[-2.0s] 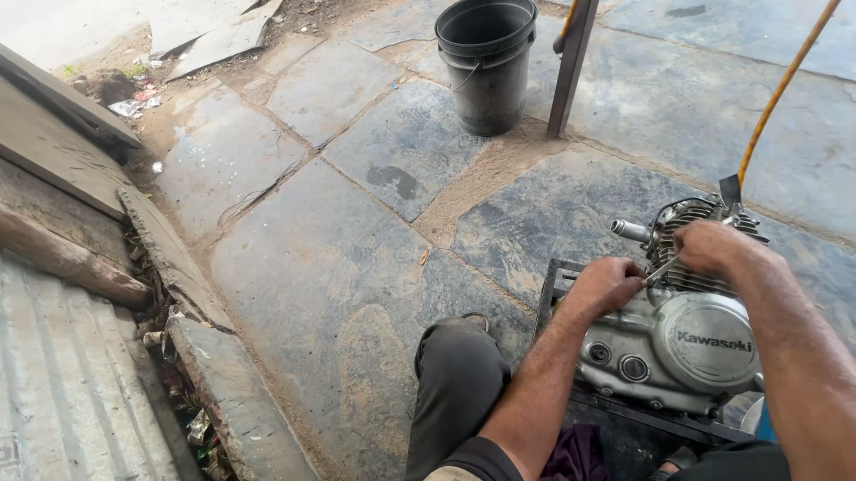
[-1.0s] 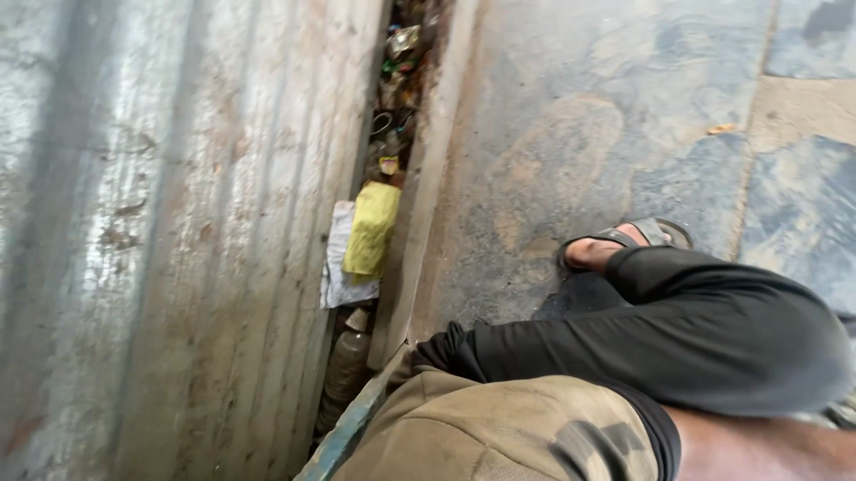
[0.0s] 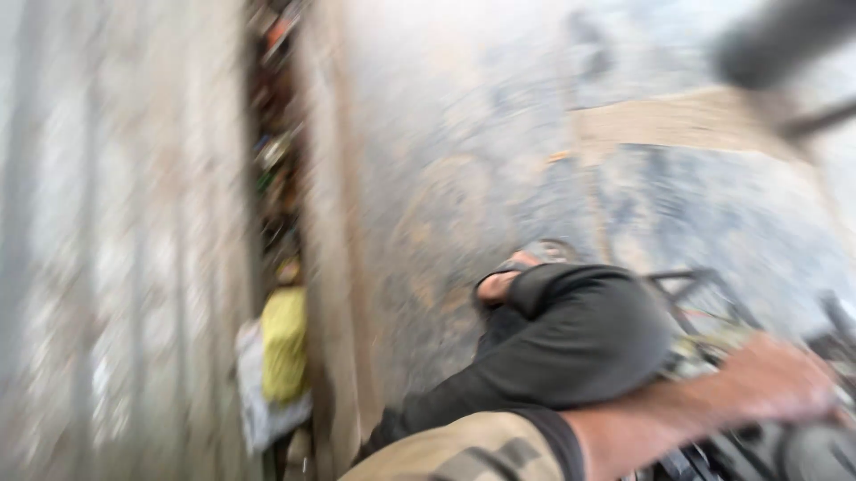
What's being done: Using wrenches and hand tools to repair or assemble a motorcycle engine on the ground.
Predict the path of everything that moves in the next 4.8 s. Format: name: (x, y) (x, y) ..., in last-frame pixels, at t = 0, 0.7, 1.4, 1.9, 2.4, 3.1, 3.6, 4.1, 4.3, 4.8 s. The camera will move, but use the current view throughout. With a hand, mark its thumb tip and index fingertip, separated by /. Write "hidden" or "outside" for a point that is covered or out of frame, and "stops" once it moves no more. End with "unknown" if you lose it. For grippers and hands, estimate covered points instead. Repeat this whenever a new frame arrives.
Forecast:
left hand: (830, 413)/(811, 403) outside/(848, 385) outside/(851, 400) (840, 408)/(843, 401) (854, 399)/(847, 398) (847, 387)/outside (842, 382)/outside (822, 388)/(828, 385) (834, 387)/(844, 386) (827, 391)/(837, 394)
right hand: (828, 328)/(823, 318) outside outside outside outside outside outside outside outside outside

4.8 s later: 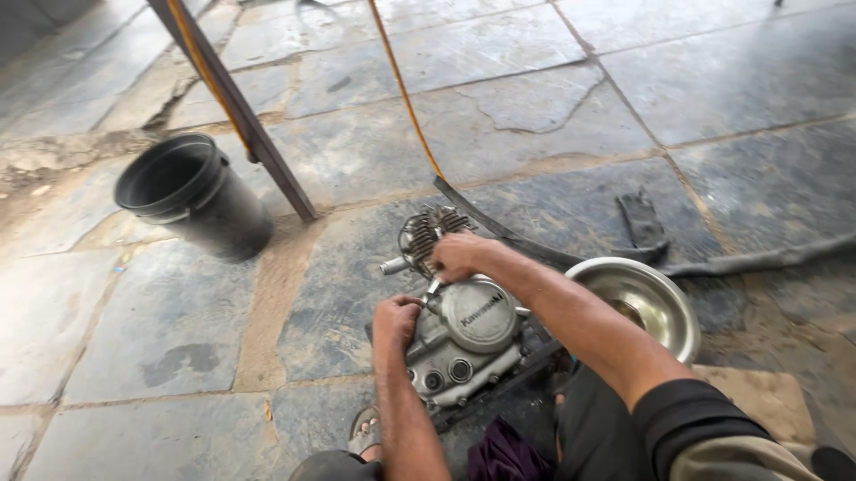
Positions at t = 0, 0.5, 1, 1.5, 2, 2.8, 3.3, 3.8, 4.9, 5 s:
silver ring wrench: (443, 271) (438, 273) (423, 261) (435, 278) (388, 269) (437, 261) (389, 267) (444, 271) stops
right hand: (442, 283)/(442, 276) (438, 285)/(441, 276) (408, 283)/(417, 269) (429, 294)/(439, 280) (385, 286)/(391, 280) (409, 271)/(431, 275) (362, 302)/(388, 290) (412, 294)/(434, 290) (424, 290)/(430, 287) (431, 290)/(433, 288)

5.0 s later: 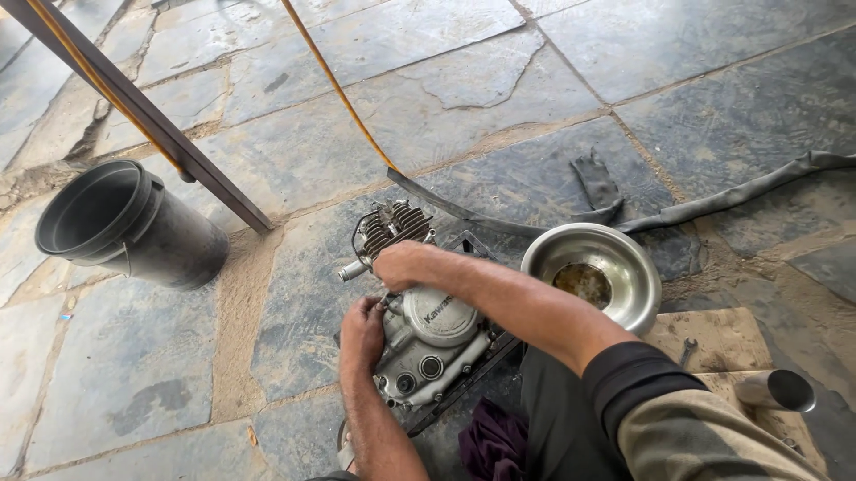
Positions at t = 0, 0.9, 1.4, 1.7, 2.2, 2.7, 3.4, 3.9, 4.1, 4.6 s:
silver ring wrench: (404, 270) (381, 278) (366, 283) (368, 269) (385, 273) (383, 267) (366, 254) (367, 258) (375, 257) (376, 262)
left hand: (378, 304)/(384, 304) (352, 241)/(361, 237) (302, 273)/(312, 265) (328, 284)/(334, 270) (367, 310)/(367, 307) (365, 312)/(367, 314) (388, 307)/(389, 305) (389, 304)/(388, 298) (390, 305)/(391, 300) (394, 310)/(392, 303)
right hand: (392, 287)/(395, 285) (383, 296)/(352, 228) (391, 294)/(391, 279) (391, 267)/(393, 266) (381, 290)/(402, 256) (374, 234)/(385, 224) (356, 246)/(355, 214) (359, 244)/(360, 244) (367, 242)/(367, 240) (388, 268)/(371, 276)

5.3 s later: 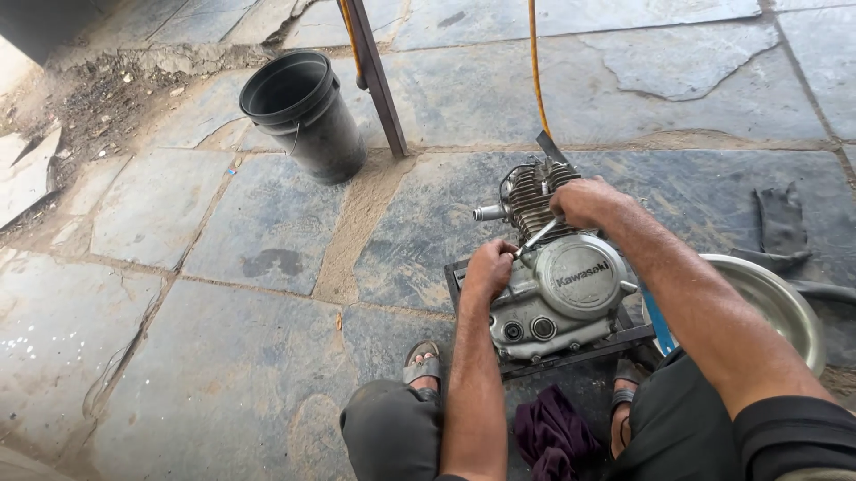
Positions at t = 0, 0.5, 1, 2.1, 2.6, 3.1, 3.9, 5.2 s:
silver ring wrench: (548, 226) (554, 236) (550, 225) (517, 214) (468, 234) (504, 217) (545, 230) (542, 236)
left hand: (506, 258)/(515, 253) (510, 260)/(517, 253) (508, 255)/(514, 253) (501, 263)/(501, 259) (493, 265)/(487, 267) (495, 264)/(491, 262) (504, 259)/(507, 255) (503, 256)/(507, 253)
right hand: (574, 219)/(559, 221) (573, 226)/(576, 224) (571, 202)/(562, 205) (519, 185)/(521, 169) (450, 218)/(456, 191) (501, 200)/(512, 161) (566, 207)/(567, 208) (566, 205)/(562, 204)

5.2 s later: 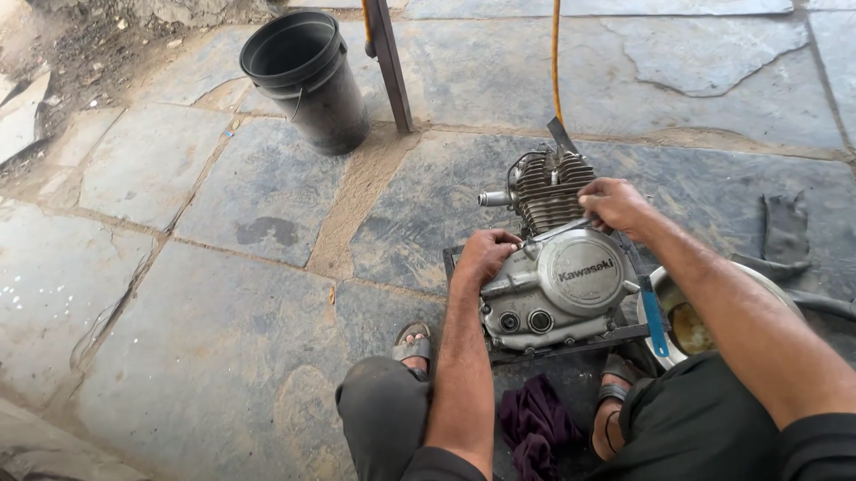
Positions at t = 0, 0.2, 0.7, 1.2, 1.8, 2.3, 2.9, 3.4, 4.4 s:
silver ring wrench: (559, 230) (553, 208) (562, 206) (571, 205) (512, 201) (513, 214) (558, 214) (569, 233) (571, 229)
left hand: (517, 248)/(521, 245) (516, 243)/(518, 241) (551, 226)/(550, 221) (526, 233)/(527, 229) (521, 251)/(516, 253) (521, 257)/(517, 254) (527, 254)/(526, 250) (529, 257)/(539, 248) (537, 256)/(541, 247)
right hand: (587, 200)/(583, 198) (569, 168)/(569, 157) unknown

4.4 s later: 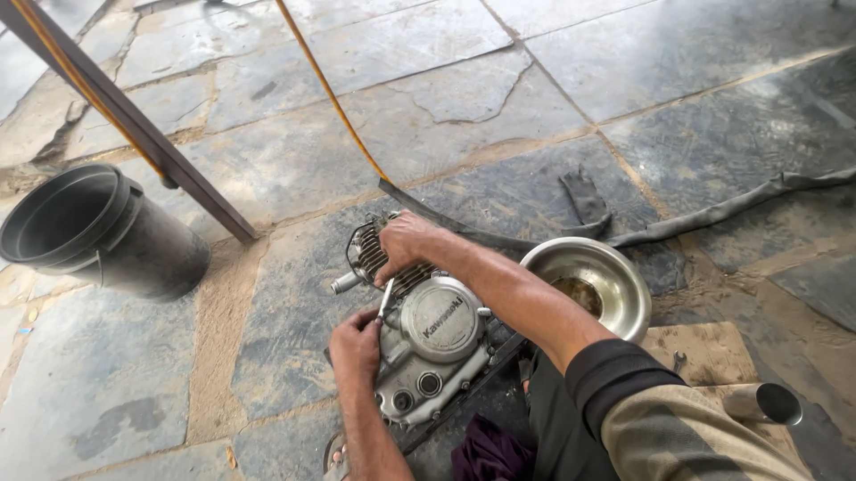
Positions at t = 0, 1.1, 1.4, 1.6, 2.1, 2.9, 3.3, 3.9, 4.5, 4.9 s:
silver ring wrench: (391, 281) hidden hidden hidden hidden (396, 281) (398, 281) (400, 274) (404, 275) (409, 277)
left hand: (371, 319)/(372, 308) (363, 311)/(369, 299) (371, 307)/(373, 300) (379, 303)/(374, 301) (368, 306)/(371, 293) (365, 311)/(371, 300) (365, 312)/(372, 303) (366, 313)/(372, 303) (368, 310)/(375, 303) (371, 306)/(373, 302)
right hand: (378, 288)/(406, 261) (398, 270)/(396, 268) (396, 270)/(408, 262) (400, 262)/(417, 255) (390, 268)/(402, 259) (394, 292)/(399, 270) (398, 295)/(394, 260) (403, 268)/(397, 194) (405, 267)/(419, 190) (407, 263)/(399, 213)

